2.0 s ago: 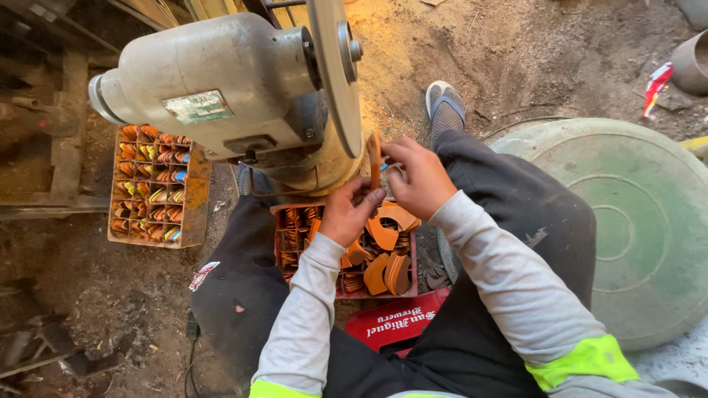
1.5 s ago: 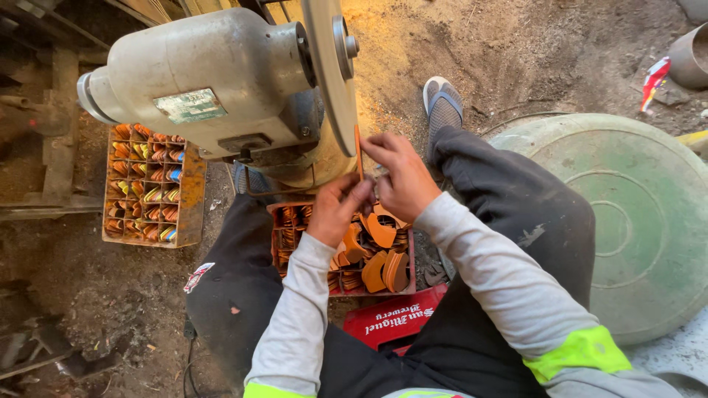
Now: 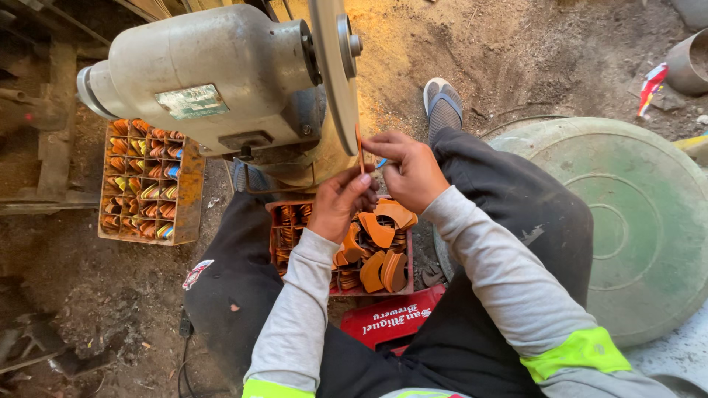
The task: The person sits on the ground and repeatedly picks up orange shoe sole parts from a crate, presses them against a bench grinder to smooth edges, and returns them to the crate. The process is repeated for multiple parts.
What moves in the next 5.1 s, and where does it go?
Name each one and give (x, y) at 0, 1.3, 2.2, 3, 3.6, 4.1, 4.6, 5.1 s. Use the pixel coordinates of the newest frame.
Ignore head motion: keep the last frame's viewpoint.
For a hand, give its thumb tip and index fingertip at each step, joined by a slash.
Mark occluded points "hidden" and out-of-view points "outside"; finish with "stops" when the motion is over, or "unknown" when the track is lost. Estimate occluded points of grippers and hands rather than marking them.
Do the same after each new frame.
curved orange sole piece: (361, 150) (361, 148) (381, 192) (363, 170) (376, 161) (361, 150) (374, 179) (359, 142)
left hand: (366, 181)/(373, 171) (370, 173)/(374, 164) (375, 210)/(363, 178) (368, 196)/(371, 181) (394, 199)/(387, 186) (374, 182)/(379, 172) (376, 203)/(376, 185) (369, 174)/(374, 164)
right hand: (392, 167)/(366, 145) (386, 160)/(368, 143) (400, 177)/(381, 174) (392, 176)/(370, 171) (384, 176)/(394, 169) (378, 152)/(364, 132) (394, 182)/(371, 163) (379, 152)/(358, 124)

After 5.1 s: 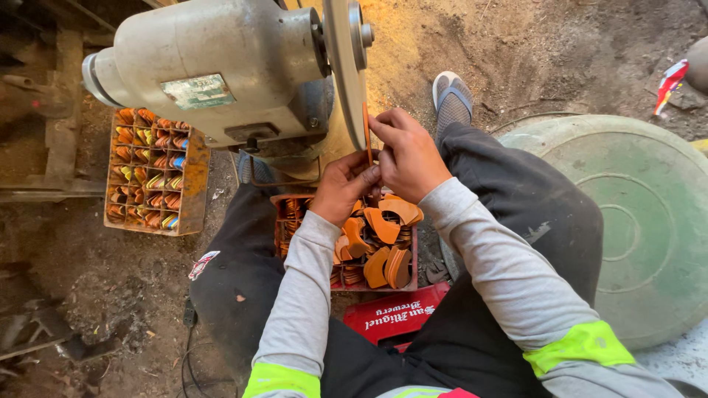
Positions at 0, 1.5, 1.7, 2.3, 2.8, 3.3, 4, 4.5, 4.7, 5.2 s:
curved orange sole piece: (367, 136) (387, 180) (378, 192) (394, 204) hidden hidden hidden hidden hidden hidden
stack of orange sole pieces: (402, 209) (402, 209) (402, 209) (402, 209) (391, 209) (377, 214) (375, 229) (437, 234) (516, 207) (677, 165)
left hand: (377, 169)/(382, 158) (379, 212)/(378, 196) (377, 200)/(383, 198) (371, 206)/(366, 194) (384, 209)/(378, 200) (362, 179)/(365, 174) (358, 193)/(367, 183) (403, 193)/(414, 191) (421, 195)/(434, 169) (385, 218)/(387, 210)
right hand: (388, 147)/(367, 117) (417, 180)/(404, 149) (394, 193)/(392, 186) (394, 213)/(409, 186) (392, 214)/(401, 197) (373, 216)/(384, 197) (373, 230)/(385, 210) (411, 255)/(438, 249) (476, 237)/(505, 240) (628, 173)/(656, 169)

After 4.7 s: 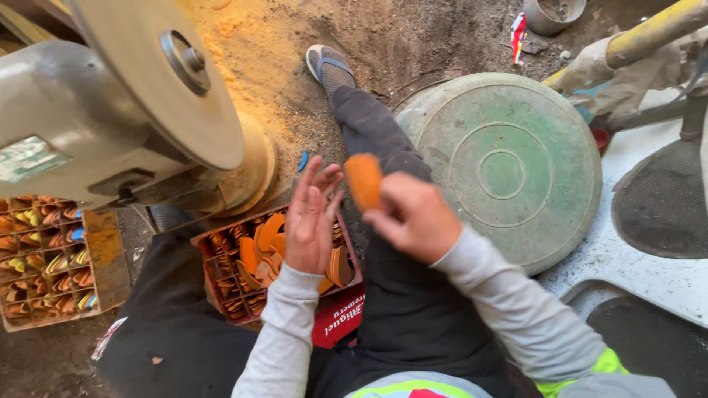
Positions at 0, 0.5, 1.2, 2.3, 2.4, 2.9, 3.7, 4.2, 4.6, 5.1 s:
stack of orange sole pieces: (364, 181) (520, 106) (516, 105) (503, 115) stops
curved orange sole piece: (318, 235) (318, 235) (318, 235) (303, 224) (303, 222) (275, 157) (253, 145) (281, 170) (257, 150) (295, 186)
left hand: (312, 194)/(320, 166) (305, 225)/(307, 216) (321, 236)/(318, 222) (285, 226)/(277, 220) (287, 226)/(277, 222) (289, 196)/(279, 177) (263, 175)/(268, 159) (291, 200)/(281, 177) (264, 179)/(270, 164) (314, 218)/(296, 211)
right hand: (372, 217)/(396, 212) (500, 120)/(517, 111) (498, 114)/(520, 108) (302, 228)/(301, 221) (300, 226)/(301, 219) (273, 187)/(276, 160) (275, 157)/(236, 133) (292, 166)/(272, 157) (269, 158)/(237, 136) (301, 181)/(285, 165)

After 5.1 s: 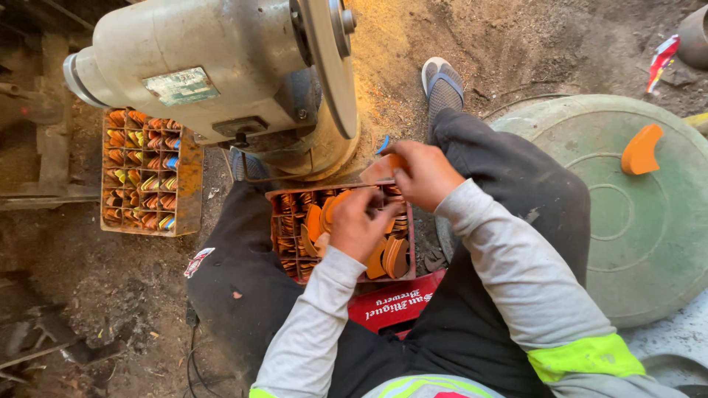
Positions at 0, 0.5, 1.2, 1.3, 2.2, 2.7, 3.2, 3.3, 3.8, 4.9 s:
curved orange sole piece: (381, 170) (364, 132) (372, 147) (361, 131) (376, 173) (356, 125) (369, 169) (376, 175) (388, 197) (395, 200)
curved orange sole piece: (378, 218) (378, 218) (378, 218) (378, 218) (378, 218) (378, 218) (378, 218) (378, 218) (378, 218) (380, 192)
left hand: (398, 208)/(382, 197) (369, 159)/(380, 160) (375, 171)/(377, 169) (368, 160)/(377, 157) (372, 188)/(361, 173) (365, 152)/(377, 154) (368, 188)/(356, 176) (371, 191)/(359, 172) (368, 209)/(356, 187) (369, 191)/(364, 177)
right hand: (397, 168)/(385, 148) (382, 140)/(368, 121) (398, 157)/(377, 142) (391, 147)/(368, 124) (390, 156)/(380, 152) (386, 138)/(358, 111) (396, 157)/(384, 158) (388, 163)/(383, 160) (403, 192)/(403, 187) (385, 194)/(380, 186)

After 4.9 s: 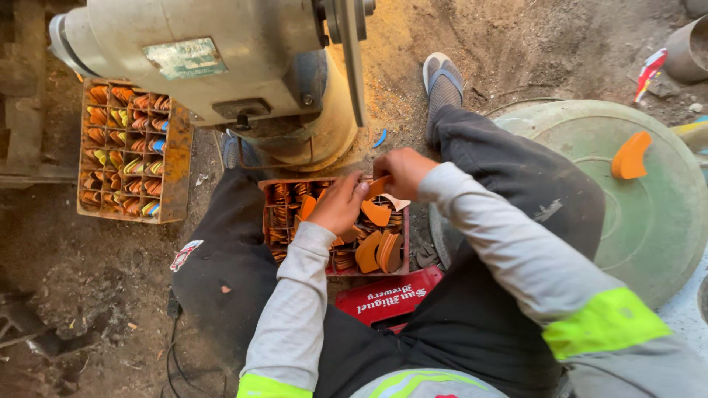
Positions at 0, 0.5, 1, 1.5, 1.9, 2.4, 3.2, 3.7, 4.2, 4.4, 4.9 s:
curved orange sole piece: (378, 186) (371, 132) (371, 146) (363, 110) (368, 154) (363, 121) (390, 160) (363, 109) (373, 137) (365, 115) (366, 153)
left hand: (367, 184)/(362, 170) (378, 163)/(385, 158) (374, 177)/(374, 163) (368, 144)/(377, 138) (366, 187)/(360, 170) (370, 163)/(376, 155) (394, 187)/(375, 153) (369, 138)/(379, 133) (384, 165)/(379, 155) (372, 144)/(381, 139) (376, 178)/(365, 164)
right hand: (384, 188)/(379, 179) (379, 137)/(375, 112) (396, 156)/(377, 141) (384, 128)/(365, 93) (404, 171)/(376, 152) (390, 144)/(370, 108) (403, 133)/(398, 131) (391, 127)/(364, 98) (403, 150)/(378, 130) (388, 132)/(365, 101) (401, 167)/(380, 157)

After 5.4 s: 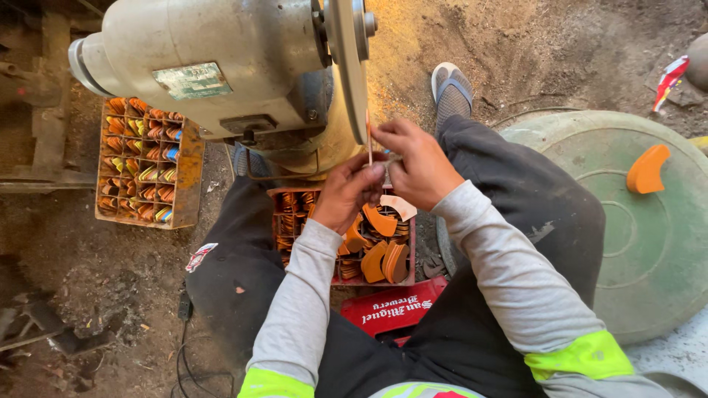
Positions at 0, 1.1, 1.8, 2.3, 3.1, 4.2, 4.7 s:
curved orange sole piece: (370, 139) (377, 141) (376, 175) (376, 187) hidden (402, 209) (402, 209)
curved orange sole piece: (381, 221) (381, 221) (381, 221) (381, 221) (375, 219) (388, 157) (369, 133)
left hand: (376, 169)/(385, 160) (388, 173)/(391, 162) (375, 201)/(366, 177) (384, 195)/(383, 187) (370, 205)/(361, 188) (396, 194)/(388, 169) (381, 164)/(381, 149)
right hand: (397, 158)/(374, 130) (394, 142)/(379, 125) (416, 185)/(389, 167) (389, 189)/(385, 183) (375, 203)/(372, 195) (389, 175)/(393, 152) (396, 148)/(372, 117)

